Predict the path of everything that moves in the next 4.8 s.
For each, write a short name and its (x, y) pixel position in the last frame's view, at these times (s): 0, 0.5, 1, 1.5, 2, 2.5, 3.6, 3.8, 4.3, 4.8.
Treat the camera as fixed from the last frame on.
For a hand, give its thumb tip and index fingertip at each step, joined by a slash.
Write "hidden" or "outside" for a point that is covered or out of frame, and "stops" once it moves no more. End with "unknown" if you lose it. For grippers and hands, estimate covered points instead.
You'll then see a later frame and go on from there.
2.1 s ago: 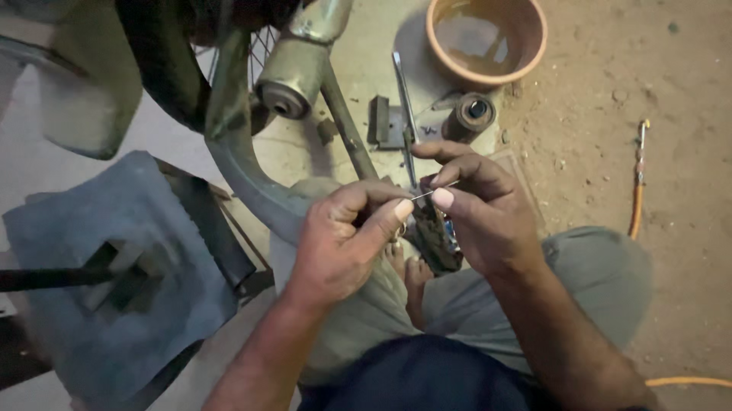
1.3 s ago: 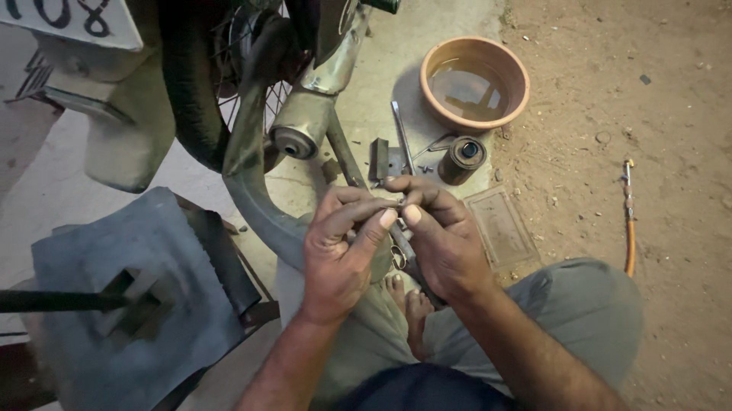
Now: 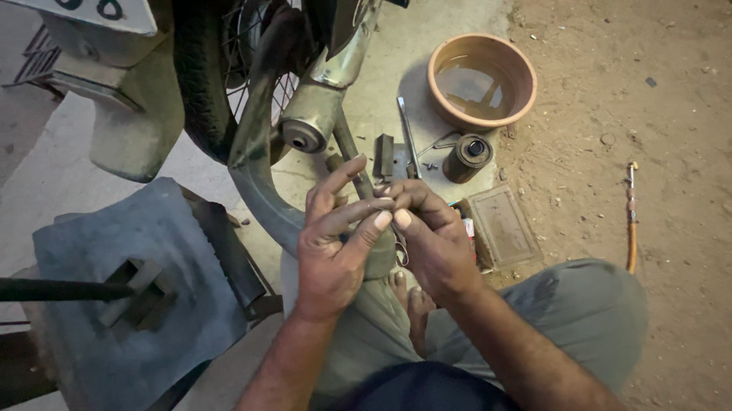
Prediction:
thin metal needle: (393, 205) (392, 213) (440, 245) (460, 251) (416, 242) (416, 256) (360, 271) (350, 277) hidden hidden
left hand: (388, 220)/(387, 199) (389, 226)/(389, 207) (437, 262)/(436, 246) (459, 265)/(458, 251) (419, 252)/(416, 245) (417, 266)/(416, 258) (352, 280)/(351, 272) (346, 287)/(344, 279) (332, 309)/(328, 302) (305, 338)/(302, 330)
right hand: (404, 217)/(395, 206) (398, 216)/(390, 214) (450, 247)/(440, 249) (467, 249)/(459, 249) (423, 241)/(422, 232) (424, 249)/(416, 257) (377, 262)/(374, 268) (366, 272)/(362, 274) (350, 283)/(347, 293) (328, 304)/(328, 317)

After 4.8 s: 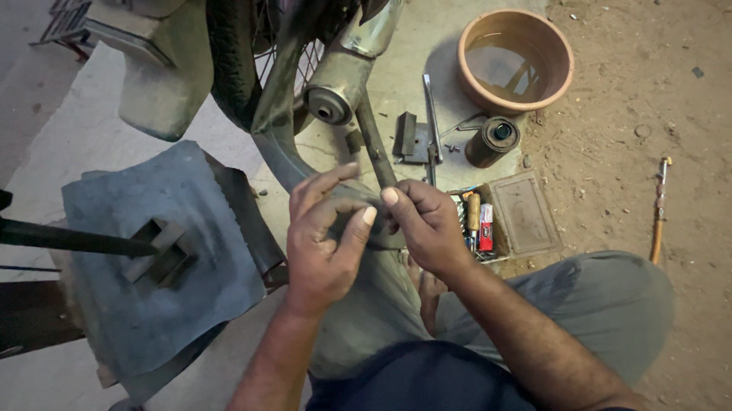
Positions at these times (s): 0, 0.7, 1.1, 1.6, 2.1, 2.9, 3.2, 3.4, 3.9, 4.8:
grey rubber inner tube: (297, 180) (319, 186) (330, 195) (345, 203) (345, 206) (361, 189) (362, 168) (356, 179) (359, 180) (317, 140)
left hand: (371, 212)/(367, 204) (368, 206)/(361, 213) (383, 211)/(379, 227) (402, 225)/(393, 232) (411, 238)/(409, 227) (373, 186)/(370, 184) (382, 144)/(385, 135) (379, 155)/(382, 144) (379, 173)/(384, 159) (407, 161)/(436, 123)
right hand: (388, 195)/(385, 213) (386, 195)/(384, 209) (398, 208)/(399, 220) (409, 213)/(411, 230) (409, 215)/(416, 234) (426, 217)/(428, 215) (423, 214)/(427, 206) (419, 210)/(423, 211) (423, 221)/(438, 219) (433, 227)/(453, 194)

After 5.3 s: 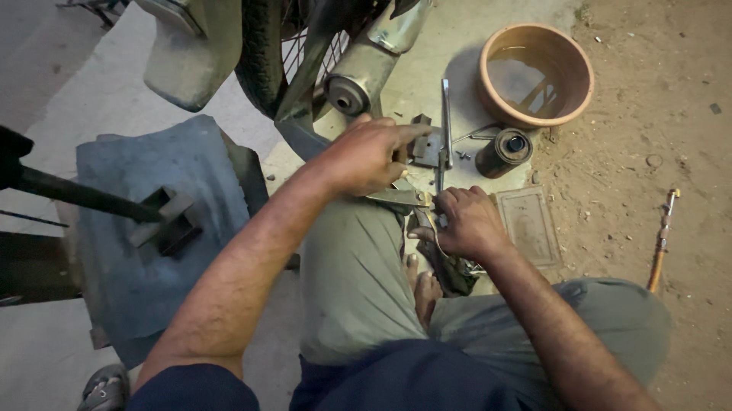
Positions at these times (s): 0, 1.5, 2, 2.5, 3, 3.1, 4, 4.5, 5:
grey rubber inner tube: (307, 142) (308, 129) (346, 153) stops
brass-handled scissors: (421, 200) (418, 195) (431, 201) (443, 207) stops
wooden-handled patch roller: (472, 231) (472, 231) (472, 231) (472, 231) (472, 231) (467, 222) (437, 208) (472, 180) (472, 180)
left hand: (398, 171)/(431, 128) (408, 143)/(435, 96) (418, 123)/(426, 101) (475, 136)/(472, 137) (480, 141)/(484, 138) (476, 147)/(476, 145) (476, 141)/(473, 137) (478, 141)/(478, 140) (464, 196)/(467, 198)
right hand: (413, 236)/(440, 210) (406, 231)/(435, 210) (402, 227)/(412, 247) (424, 227)/(426, 227) (470, 221)/(479, 226) (472, 218)/(478, 224) (434, 231)/(439, 234) (470, 233)/(458, 216) (462, 234)/(454, 227)

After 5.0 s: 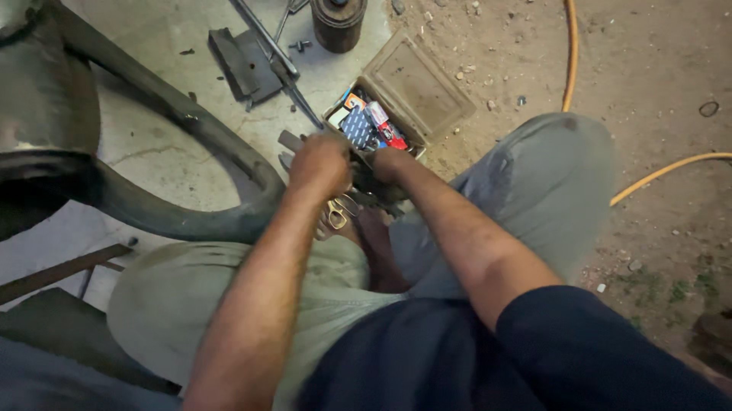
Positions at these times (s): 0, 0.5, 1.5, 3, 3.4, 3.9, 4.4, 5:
small metal cylinder: hidden hidden hidden (326, 77) (318, 68) (281, 9) (285, 14) (297, 25)
blue patterned patch packet: (357, 127) (360, 125) (377, 97) (364, 106) stops
left hand: (342, 159)/(348, 153) (357, 163)/(357, 162) (347, 170)/(347, 163) (319, 50)/(321, 40) (320, 39)/(326, 21) (279, 9)/outside (279, 16)/outside (288, 27)/outside
right hand: (374, 172)/(364, 166) (385, 143)/(388, 138) (390, 110)/(396, 103) (343, 57)/(339, 47) (335, 49)/(332, 42) (347, 60)/(345, 72) (342, 66)/(344, 77) (334, 63)/(332, 72)

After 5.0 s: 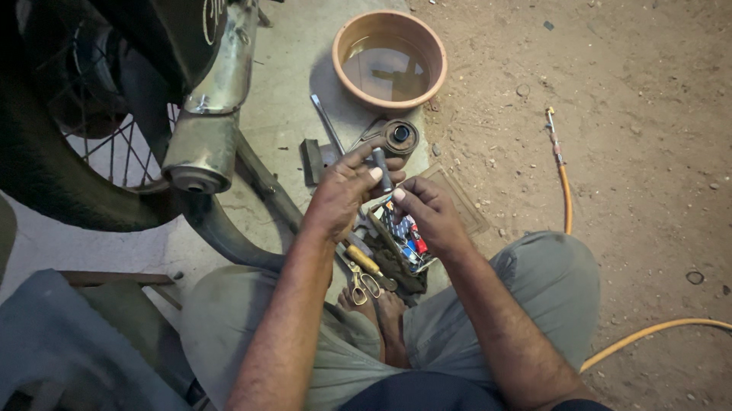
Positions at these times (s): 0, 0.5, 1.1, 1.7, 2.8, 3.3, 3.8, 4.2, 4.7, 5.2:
wooden-handled patch roller: (364, 260) (364, 260) (354, 244) (397, 207) hidden hidden (402, 225) stops
white-backed rubber patch strip: hidden hidden hidden hidden hidden hidden hidden (415, 176) (426, 181) (408, 202)
left hand: (378, 171)/(384, 141) (374, 176)/(357, 153) (375, 166)/(362, 150) (364, 161)/(352, 149) (369, 161)/(354, 149) (368, 164)/(353, 154) (374, 163)/(357, 152) (394, 172)/(404, 176) (404, 204)/(402, 201) (381, 175)/(378, 176)
right hand: (397, 193)/(394, 198) (415, 225)/(419, 221) (349, 260)/(351, 251) (394, 208)/(407, 205) (388, 207)/(383, 201) (372, 210)/(373, 204) (389, 192)/(390, 193) (430, 159)/(424, 162) (447, 156)/(426, 165) (429, 201)/(430, 195)

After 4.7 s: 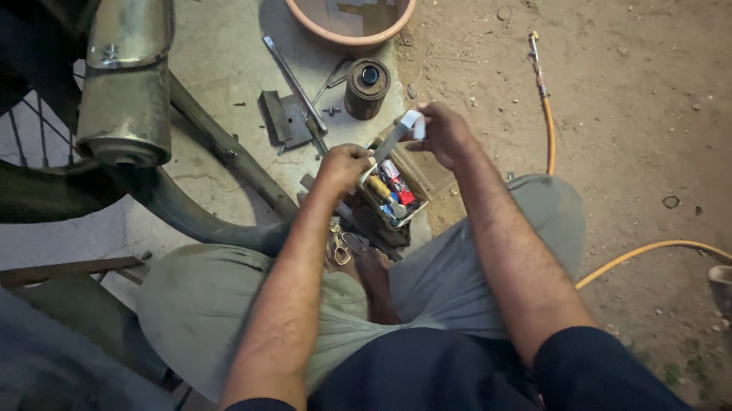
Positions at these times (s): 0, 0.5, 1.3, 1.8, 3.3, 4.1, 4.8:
grey rubber inner tube: (229, 234) (229, 234) (276, 228) (228, 256) (216, 223) (227, 227) (207, 238)
long flat metal file: (344, 211) (344, 211) (344, 211) (344, 211) (336, 163) (317, 122) (353, 206)
white-backed rubber patch strip: (399, 130) (383, 154) (414, 155) stops
left hand: (377, 157)/(375, 154) (350, 128)/(347, 129) (227, 160)/(232, 168) (211, 296)/(254, 254) (193, 256)/(238, 224) (269, 257)/(240, 234) (257, 272)/(235, 249)
right hand: (419, 101)/(397, 113) (404, 151)/(405, 145) (286, 209)/(292, 217) (238, 230)/(241, 246) (328, 185)/(337, 174) (381, 217)/(363, 201) (420, 258)/(399, 224)

